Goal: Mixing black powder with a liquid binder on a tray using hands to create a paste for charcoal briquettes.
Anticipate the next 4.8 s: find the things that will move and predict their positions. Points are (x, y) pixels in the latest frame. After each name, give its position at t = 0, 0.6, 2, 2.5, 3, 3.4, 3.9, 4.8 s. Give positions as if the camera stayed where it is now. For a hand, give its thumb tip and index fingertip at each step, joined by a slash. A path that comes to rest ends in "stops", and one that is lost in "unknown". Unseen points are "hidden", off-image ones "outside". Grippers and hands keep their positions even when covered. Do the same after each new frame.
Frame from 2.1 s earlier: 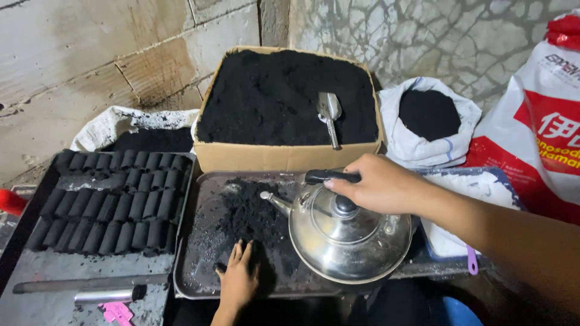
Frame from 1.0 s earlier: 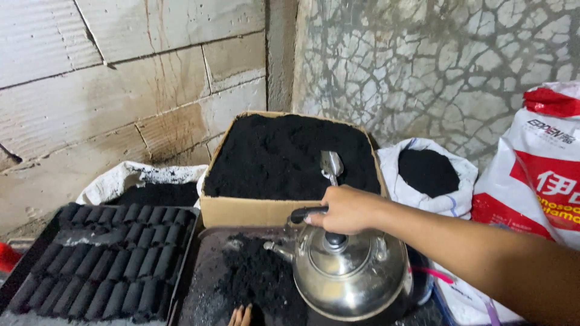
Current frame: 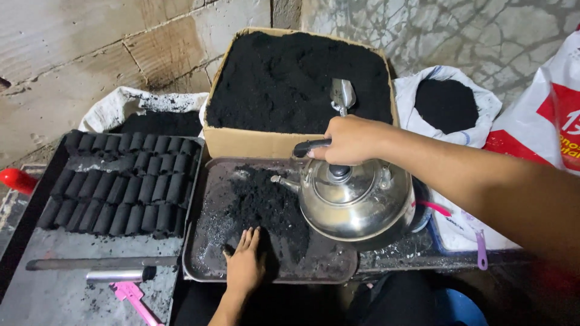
stainless steel kettle: (354, 194) (350, 195) (331, 201) (351, 211) (360, 196) (334, 174) (319, 185) (341, 195)
right hand: (310, 154)/(342, 163) (304, 158)/(337, 164) (285, 170)/(306, 163) (309, 177)/(331, 182) (316, 160)/(338, 161) (291, 143)/(322, 145) (272, 158)/(297, 150) (305, 165)/(327, 170)

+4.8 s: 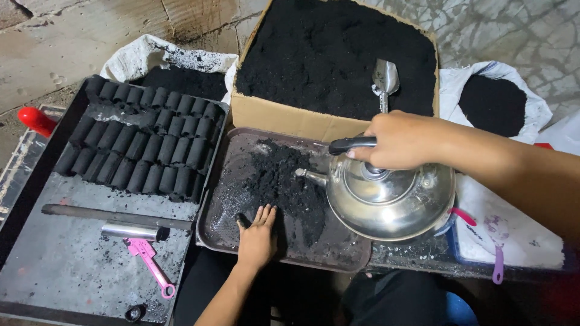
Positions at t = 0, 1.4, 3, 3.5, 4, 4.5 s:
stainless steel kettle: (389, 193) outside hidden hidden hidden hidden
damp black charcoal mixture: (288, 187) (288, 187) (288, 187) (284, 176) (282, 179) (283, 187)
left hand: (274, 235)/(275, 209) (276, 233)/(279, 208) (278, 221)/(281, 197) (277, 207)/(273, 158) (269, 193)/(277, 171) (279, 188)/(266, 156)
right hand: (356, 154)/(375, 163) outside unknown

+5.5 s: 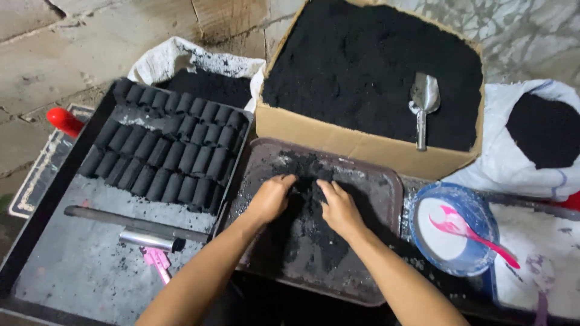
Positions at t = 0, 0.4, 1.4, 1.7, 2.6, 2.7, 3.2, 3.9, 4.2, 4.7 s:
left hand: (285, 198)/(293, 187) (292, 207)/(292, 197) (293, 234)/(290, 196) (296, 231)/(298, 183) (289, 229)/(293, 187) (289, 234)/(291, 187) (282, 256)/(277, 201) (300, 214)/(307, 168) (293, 226)/(308, 184) (296, 198)/(310, 185)
right hand: (324, 204)/(318, 182) (322, 215)/(322, 195) (315, 242)/(324, 213) (305, 218)/(322, 190) (312, 194)/(304, 167) (307, 194)/(300, 169) (322, 262)/(319, 216) (313, 195)/(309, 166) (324, 233)/(311, 196) (328, 206)/(319, 181)

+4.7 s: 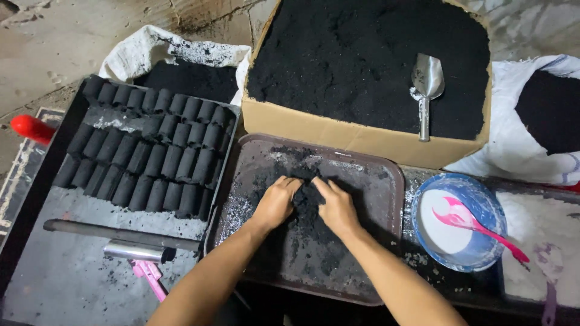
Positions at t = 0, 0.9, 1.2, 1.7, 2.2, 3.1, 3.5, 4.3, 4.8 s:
left hand: (288, 202)/(302, 187) (285, 210)/(281, 191) (283, 200)/(292, 191) (280, 234)/(288, 194) (291, 218)/(289, 181) (306, 192)/(302, 176) (322, 204)/(317, 206) (282, 181)/(287, 186) (289, 202)/(289, 196)
right hand: (323, 206)/(312, 181) (326, 210)/(320, 202) (316, 208)/(314, 200) (313, 230)/(317, 192) (300, 209)/(295, 180) (309, 189)/(312, 186) (319, 187)/(308, 192) (326, 197)/(323, 188) (316, 208)/(315, 196)

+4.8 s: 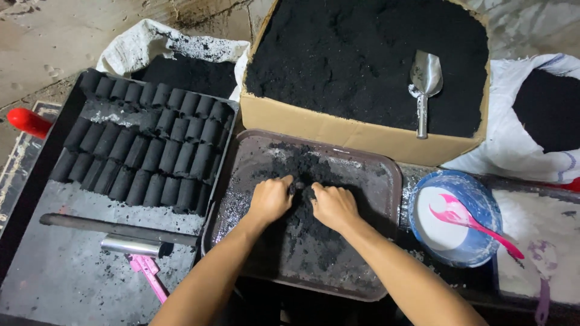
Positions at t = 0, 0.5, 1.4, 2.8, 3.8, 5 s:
left hand: (289, 197)/(290, 191) (279, 208)/(295, 182) (279, 191)/(291, 171) (287, 224)/(284, 179) (284, 213)/(294, 192) (294, 223)/(302, 194)
right hand: (317, 203)/(315, 191) (322, 208)/(307, 182) (319, 199)/(309, 174) (311, 213)/(298, 192) (317, 208)/(306, 196) (322, 216)/(309, 193)

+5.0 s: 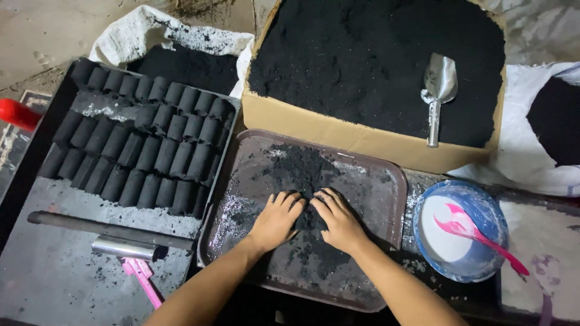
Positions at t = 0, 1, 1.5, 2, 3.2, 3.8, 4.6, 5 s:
damp black charcoal mixture: (304, 192) (303, 195) (306, 197) (308, 204) (294, 203) (301, 210) (299, 218) (303, 206)
left hand: (293, 231)/(303, 202) (335, 211)/(328, 210) (292, 187)/(290, 179) (297, 181)/(296, 195) (290, 206)/(274, 172) (284, 198)/(283, 175) (289, 252)/(300, 194) (289, 218)/(299, 183)
right hand: (323, 225)/(310, 202) (318, 194)/(316, 193) (327, 189)/(321, 194) (323, 188)/(322, 193) (305, 189)/(298, 174) (329, 199)/(325, 182) (308, 246)/(302, 204) (321, 211)/(309, 182)

